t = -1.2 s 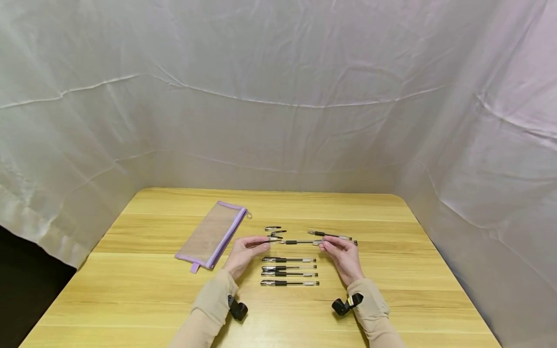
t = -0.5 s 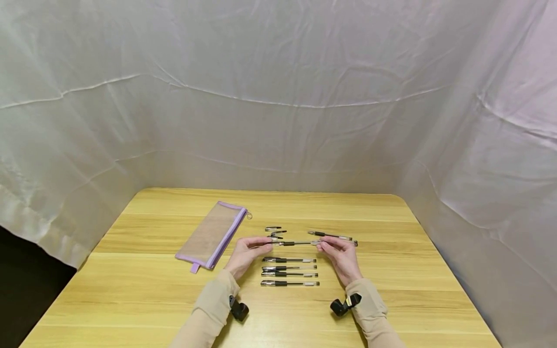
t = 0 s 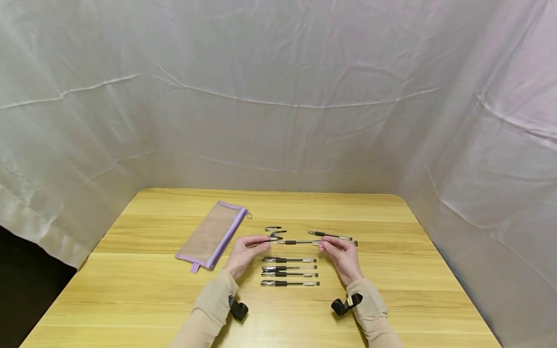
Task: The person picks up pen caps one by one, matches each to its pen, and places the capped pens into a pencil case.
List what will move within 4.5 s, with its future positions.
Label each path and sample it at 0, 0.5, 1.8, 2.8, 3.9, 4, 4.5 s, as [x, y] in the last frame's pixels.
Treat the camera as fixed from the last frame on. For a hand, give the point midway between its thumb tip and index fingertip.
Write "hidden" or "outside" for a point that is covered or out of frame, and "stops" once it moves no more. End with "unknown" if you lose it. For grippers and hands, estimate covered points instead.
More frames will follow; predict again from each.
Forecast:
clear pen with black grip: [301, 243] [299, 243] [295, 246] [294, 246] [292, 251] stops
clear pen cap with black clip: [274, 240] [278, 242] [273, 246] [273, 246] [271, 250] stops
right hand: [323, 241] [321, 241] [318, 243] [317, 245] [314, 251] stops

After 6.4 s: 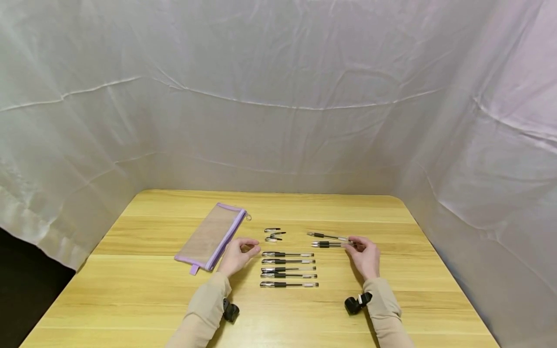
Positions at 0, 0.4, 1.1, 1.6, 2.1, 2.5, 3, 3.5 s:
clear pen with black grip: [333, 246] [331, 246] [326, 248] [324, 247] [323, 247] [323, 242] [319, 237] [315, 237]
right hand: [348, 242] [347, 246] [343, 248] [340, 250] [339, 251] [339, 246] [337, 240] [336, 240]

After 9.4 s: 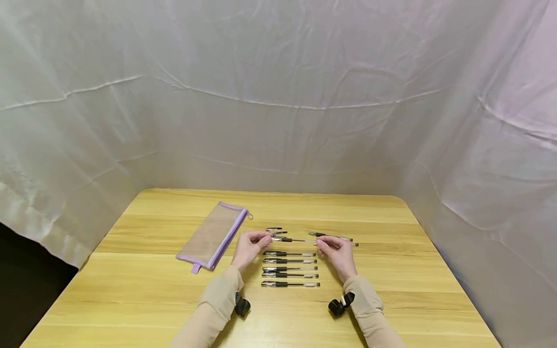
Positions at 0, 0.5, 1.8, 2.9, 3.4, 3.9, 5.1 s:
left hand: [273, 237] [273, 241] [273, 244] [262, 240] stops
right hand: [318, 240] [319, 241] [316, 247] [350, 241] [351, 242] [351, 243] [347, 247]

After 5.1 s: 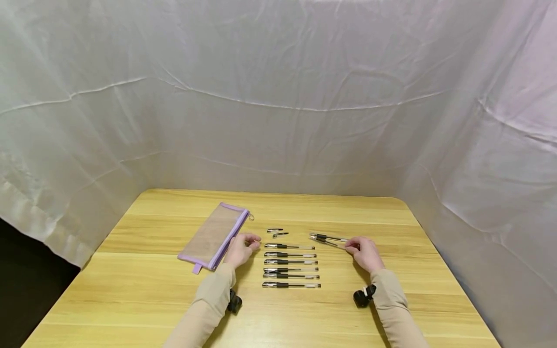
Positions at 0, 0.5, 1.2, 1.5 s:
clear pen with black grip: [332, 245] [331, 236] [328, 233] [325, 232]
right hand: [348, 248] [347, 242] [343, 237] [340, 236]

